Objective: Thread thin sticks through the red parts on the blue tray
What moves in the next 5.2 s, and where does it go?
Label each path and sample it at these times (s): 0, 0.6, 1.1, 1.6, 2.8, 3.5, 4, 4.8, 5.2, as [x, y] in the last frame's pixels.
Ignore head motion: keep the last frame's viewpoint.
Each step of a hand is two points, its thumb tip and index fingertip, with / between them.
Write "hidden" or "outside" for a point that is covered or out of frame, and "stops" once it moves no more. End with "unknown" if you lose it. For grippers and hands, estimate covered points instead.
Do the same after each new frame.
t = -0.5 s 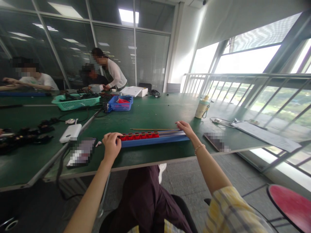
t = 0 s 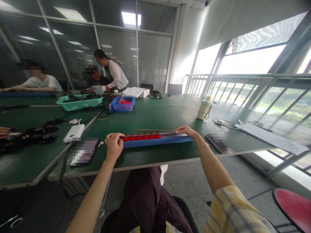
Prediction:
thin wooden stick: [152, 133] [152, 133] [159, 129] [162, 124] [156, 130] stops
right hand: [176, 133]/[175, 133] [176, 132]/[177, 133] [184, 122]/[185, 127] [187, 120]/[186, 126] [170, 130]/[175, 130] unknown

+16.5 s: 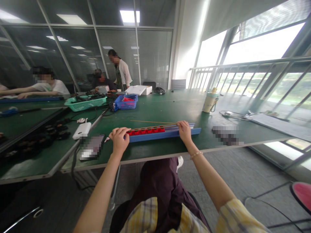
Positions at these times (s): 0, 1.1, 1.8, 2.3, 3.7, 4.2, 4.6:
thin wooden stick: [156, 122] [151, 126] stops

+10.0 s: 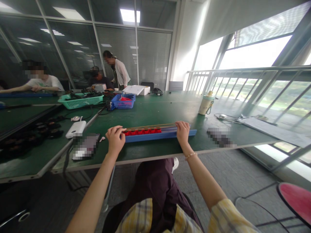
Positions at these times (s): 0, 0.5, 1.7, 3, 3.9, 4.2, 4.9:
thin wooden stick: [150, 126] [151, 126] [154, 122] [156, 125] stops
right hand: [177, 124]/[174, 124] [179, 124]/[175, 124] [178, 117]/[176, 118] [176, 126]/[172, 126] [180, 120]/[176, 119] [173, 122]/[172, 126] [173, 123]/[177, 127]

